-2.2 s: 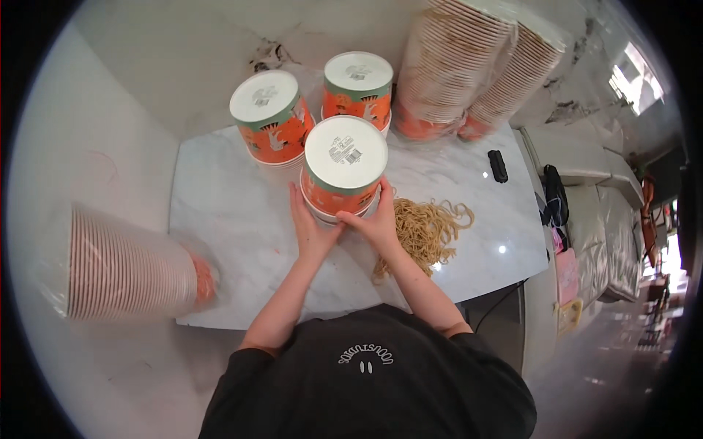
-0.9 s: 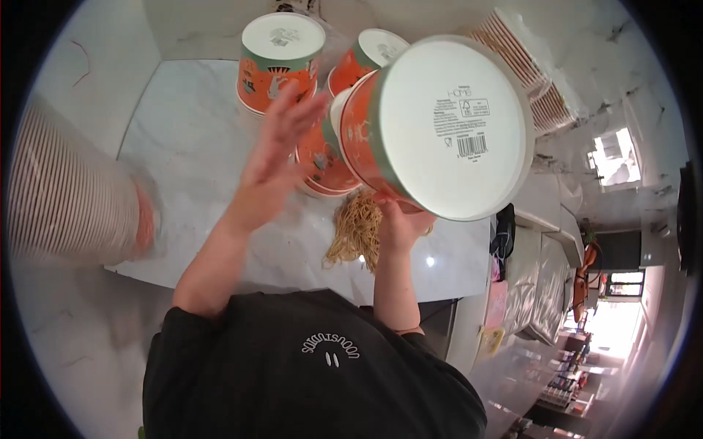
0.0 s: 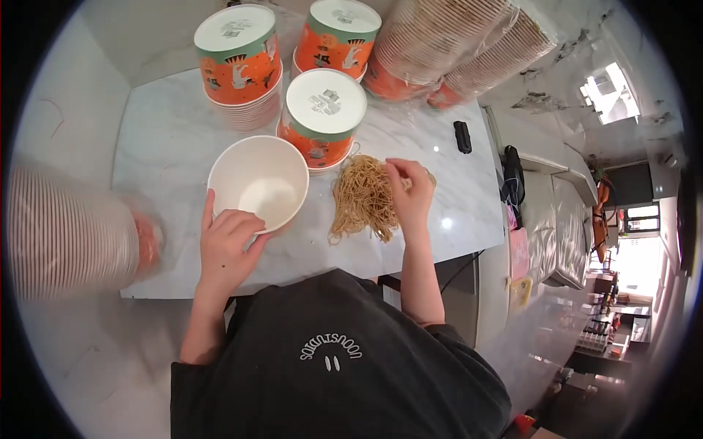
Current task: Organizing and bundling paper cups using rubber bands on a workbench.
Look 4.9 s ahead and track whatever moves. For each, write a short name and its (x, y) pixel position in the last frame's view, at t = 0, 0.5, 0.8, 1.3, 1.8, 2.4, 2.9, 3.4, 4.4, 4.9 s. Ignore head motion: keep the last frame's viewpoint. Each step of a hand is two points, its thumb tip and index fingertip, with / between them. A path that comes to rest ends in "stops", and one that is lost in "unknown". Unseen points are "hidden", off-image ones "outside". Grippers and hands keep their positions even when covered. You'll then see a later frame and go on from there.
orange printed paper bucket: (258, 187) (259, 154) (260, 161) (260, 161) (260, 161) (260, 161) (257, 168) (231, 226) (257, 216) (263, 220)
piece of tan twine: hidden (369, 137) (389, 162) (339, 248) (329, 230) (334, 237) (354, 205) (291, 221) (288, 208) (294, 215)
left hand: (265, 236)/(261, 229) (284, 199)/(281, 192) (309, 212)/(304, 181) (329, 256)/(336, 251) (316, 233)/(320, 219) (325, 234)/(320, 233) (285, 208)/(274, 156) (285, 233)/(259, 192) (281, 235)/(280, 204) (281, 223)/(285, 210)
right hand: (382, 171)/(383, 164) (364, 147)/(363, 142) (394, 165)/(393, 163) (350, 249)/(347, 242) (338, 235)/(339, 227) (332, 246)/(329, 233) (355, 205)/(357, 198) (297, 218)/(295, 215) (296, 215)/(294, 206) (302, 220)/(301, 210)

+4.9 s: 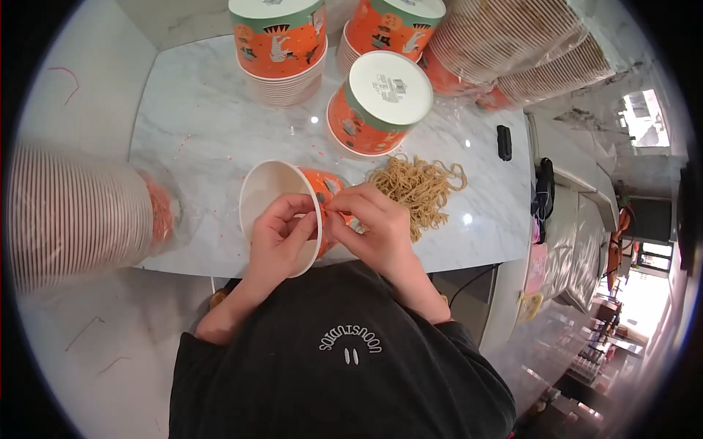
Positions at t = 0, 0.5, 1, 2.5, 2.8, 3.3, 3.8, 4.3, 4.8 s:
orange printed paper bucket: (291, 212) (293, 216) (304, 216) (330, 249) (333, 253) (320, 247) (319, 234) stops
piece of tan twine: (326, 210) (327, 213) (352, 211) (355, 190) (329, 180) (321, 179) (304, 168) (315, 175) (315, 181)
left hand: (310, 215)/(316, 201) (316, 219)/(321, 211) (305, 227)/(302, 225) (333, 197)/(333, 199) (335, 201)/(339, 201) (310, 186)/(320, 186) (308, 174)/(302, 152) (306, 180)/(307, 167) (308, 183)/(305, 183)
right hand: (334, 216)/(335, 206) (335, 222)/(335, 212) (362, 219)/(363, 198) (381, 198)/(375, 182) (347, 197)/(333, 178) (328, 174)/(328, 164) (315, 172)/(311, 162) (322, 171)/(321, 158) (319, 182)/(326, 167)

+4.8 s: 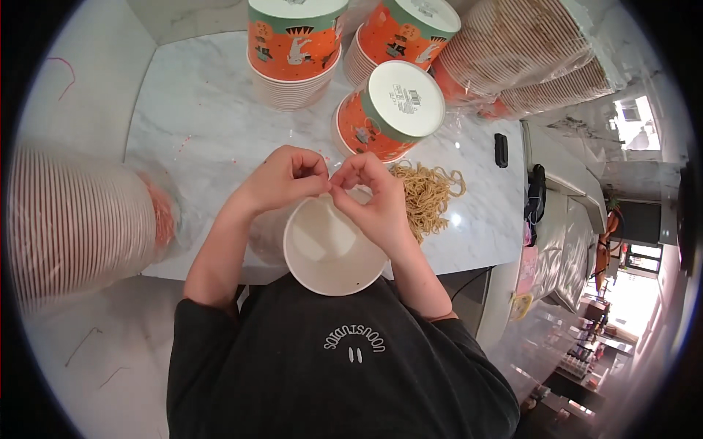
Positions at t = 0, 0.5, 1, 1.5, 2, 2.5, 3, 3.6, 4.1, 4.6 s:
orange printed paper bucket: (335, 239) (336, 244) (341, 246) (343, 247) (345, 251) (344, 250) (344, 252) (342, 249) (345, 227) (343, 236)
piece of tan twine: (328, 189) (329, 191) (327, 193) (327, 198) (327, 198) (325, 195) (321, 202) (320, 196) (329, 173) (348, 182)
left hand: (321, 190)/(317, 190) (323, 180)/(323, 189) (321, 193)/(324, 193) (309, 181)/(318, 191) (318, 192)/(323, 200) (315, 189)/(321, 196) (308, 193)/(312, 198) (304, 193)/(305, 189) (319, 183)/(320, 145) (346, 190)/(345, 181)
right hand: (333, 190)/(340, 175) (335, 199)/(346, 185) (334, 197)/(334, 186) (333, 201)/(339, 191) (332, 204)/(338, 192) (330, 205)/(334, 192) (330, 212)/(337, 203) (341, 206)/(337, 192) (350, 176)/(340, 160) (363, 186)/(357, 175)

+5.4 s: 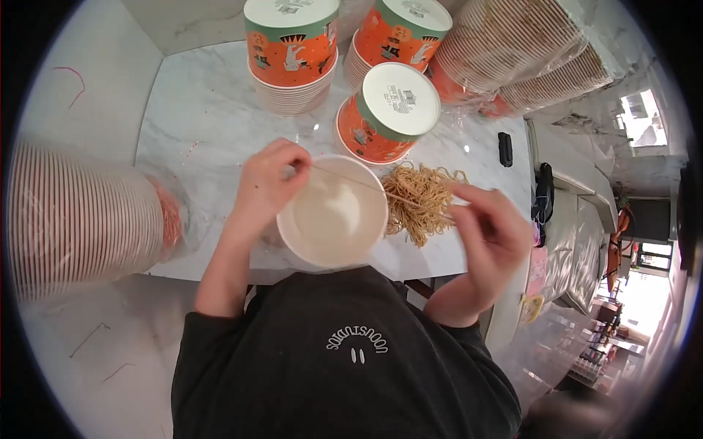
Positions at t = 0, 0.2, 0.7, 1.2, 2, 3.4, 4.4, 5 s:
orange printed paper bucket: (332, 212) (326, 183) (324, 181) (324, 181) (315, 195) (340, 243) (343, 238) (368, 258)
piece of tan twine: (376, 189) (375, 174) (364, 170) (321, 200) (339, 162) (323, 197) (332, 183) (338, 267)
left hand: (304, 171)/(305, 162) (299, 156)/(295, 144) (375, 234)/(383, 237) (333, 254)/(331, 261) (319, 231)/(339, 200) (339, 240)/(351, 223) (353, 239)/(356, 233) (369, 213)/(380, 204)
right hand: (446, 208)/(451, 189) (479, 213)/(466, 201) (422, 189)/(422, 169) (347, 264)/(344, 248) (374, 231)/(378, 223) (364, 245)/(366, 234) (371, 250)/(373, 233) (397, 231)/(394, 225)

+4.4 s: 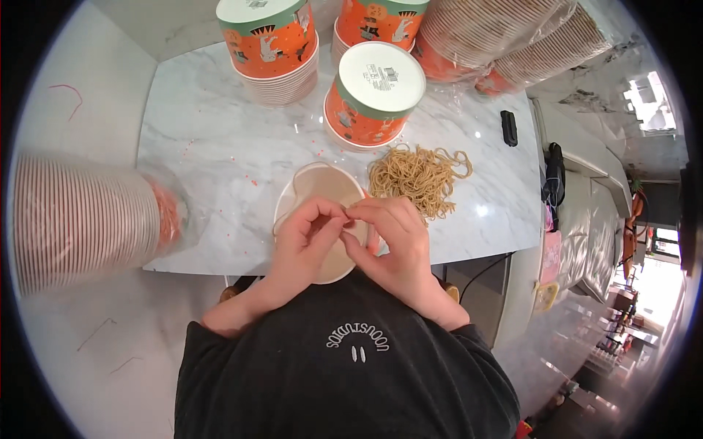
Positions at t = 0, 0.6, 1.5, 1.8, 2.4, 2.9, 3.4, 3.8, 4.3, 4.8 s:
orange printed paper bucket: (327, 223) (355, 243) (333, 237) (330, 238) (330, 237) (328, 235) (327, 237) stops
piece of tan twine: (313, 167) (324, 253) (302, 251) (307, 243) (304, 242) (294, 243) (301, 242) stops
left hand: (340, 223)/(343, 217) (355, 196)/(364, 185) (319, 188)/(320, 179) (333, 188)/(330, 180) (326, 185)/(329, 174) (305, 191)/(302, 180) (324, 191)/(320, 183) (323, 195)/(327, 184) (325, 181)/(327, 178) (324, 184)/(325, 180)
right hand: (357, 234)/(355, 216) (386, 214)/(381, 207) (355, 186)/(357, 181) (347, 181)/(347, 174) (344, 188)/(345, 170) (346, 179)/(350, 168) (343, 188)/(345, 174) (339, 192)/(341, 182) (331, 206)/(336, 188) (332, 196)/(337, 188)

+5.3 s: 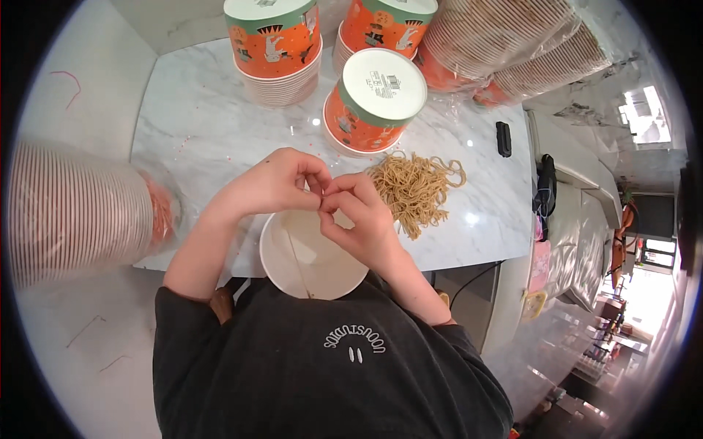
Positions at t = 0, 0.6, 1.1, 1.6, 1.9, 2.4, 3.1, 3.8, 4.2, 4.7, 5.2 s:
right hand: (325, 213)/(328, 205) (327, 213)/(331, 203) (340, 197)/(341, 190) (339, 201)/(340, 193) (340, 200)/(339, 191) (339, 198)/(338, 193) (345, 194)/(339, 191) (341, 197)/(339, 189) (339, 197)/(337, 184) (340, 202)/(345, 187) (334, 202)/(337, 193)

